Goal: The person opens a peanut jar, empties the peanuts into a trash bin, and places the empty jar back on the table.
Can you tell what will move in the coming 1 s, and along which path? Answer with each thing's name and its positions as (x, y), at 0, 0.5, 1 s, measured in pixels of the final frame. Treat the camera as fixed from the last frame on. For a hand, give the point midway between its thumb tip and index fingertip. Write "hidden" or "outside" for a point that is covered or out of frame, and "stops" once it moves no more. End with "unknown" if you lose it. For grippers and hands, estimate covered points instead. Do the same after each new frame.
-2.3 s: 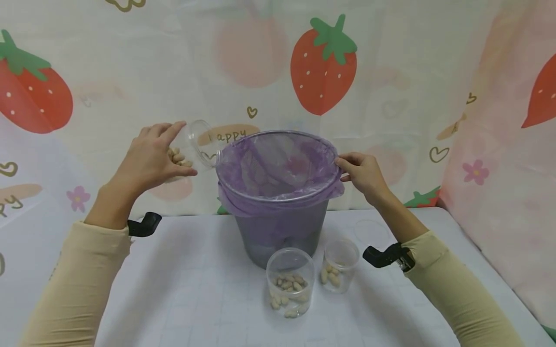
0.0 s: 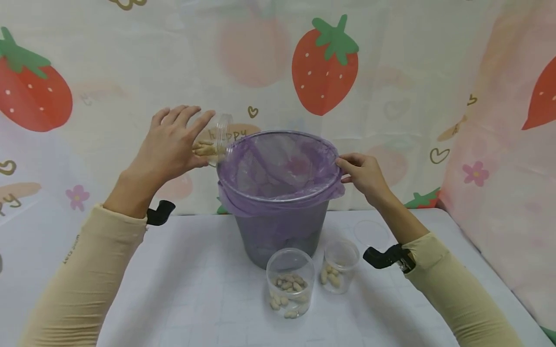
clear plastic jar: (205, 140) (210, 135) (215, 135)

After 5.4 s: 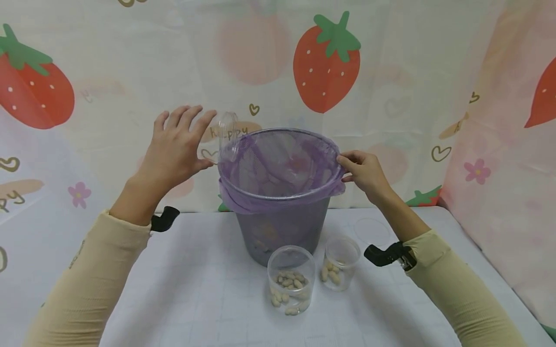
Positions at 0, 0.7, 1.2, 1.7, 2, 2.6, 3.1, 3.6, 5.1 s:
clear plastic jar: (211, 140) (207, 144) (202, 156) (194, 173) (194, 186) (199, 220) (207, 245) (212, 259) (218, 272)
left hand: (214, 143) (205, 151) (198, 163) (193, 179) (192, 184) (192, 215) (199, 237) (205, 250) (212, 263)

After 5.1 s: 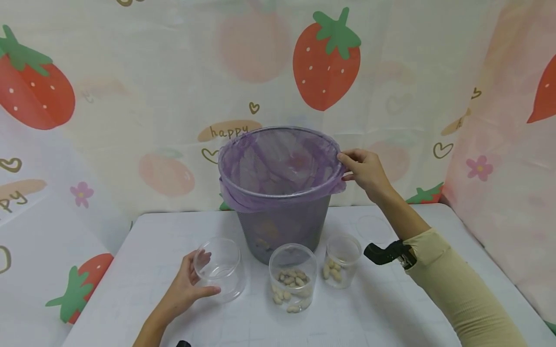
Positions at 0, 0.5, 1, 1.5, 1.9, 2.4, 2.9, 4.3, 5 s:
left hand: (213, 261) (218, 256) (219, 254) (216, 254) (212, 249) (217, 242) (234, 241) (276, 264) (279, 266)
right hand: (330, 158) (331, 158) (330, 158) (335, 157) (340, 166) (340, 192) (323, 222) (299, 260) (294, 266)

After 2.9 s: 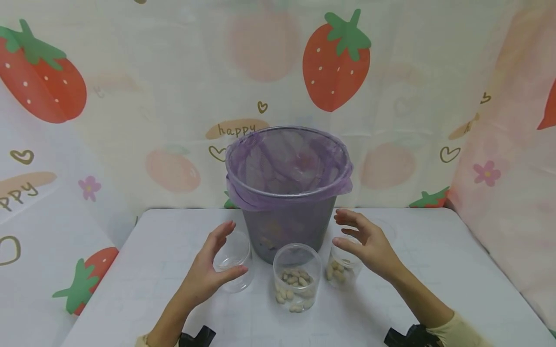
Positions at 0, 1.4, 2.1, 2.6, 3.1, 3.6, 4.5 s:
left hand: (239, 239) (279, 263) (282, 265) stops
right hand: (328, 223) (303, 260) (298, 266) stops

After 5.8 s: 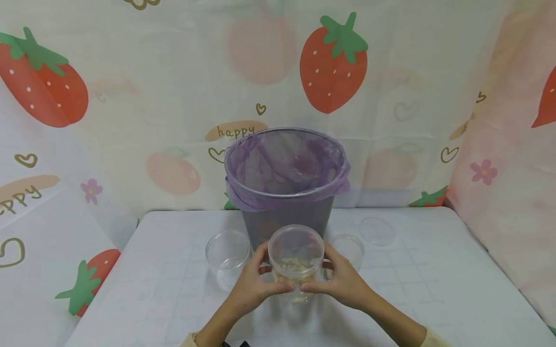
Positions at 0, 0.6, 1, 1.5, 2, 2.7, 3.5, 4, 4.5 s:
right hand: (300, 255) (301, 245) (301, 245) (304, 244) (300, 237) (286, 245) (286, 246) (286, 252) (284, 253)

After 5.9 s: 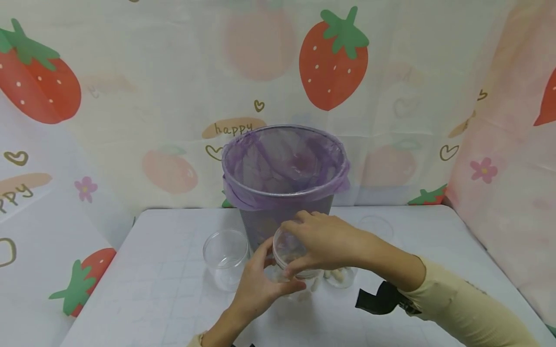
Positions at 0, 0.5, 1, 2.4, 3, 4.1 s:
clear round jar lid: (300, 249) (300, 254) (298, 248) (304, 250) (306, 248) (316, 235)
right hand: (280, 247) (287, 257) (278, 244) (291, 251) (291, 251) (299, 238)

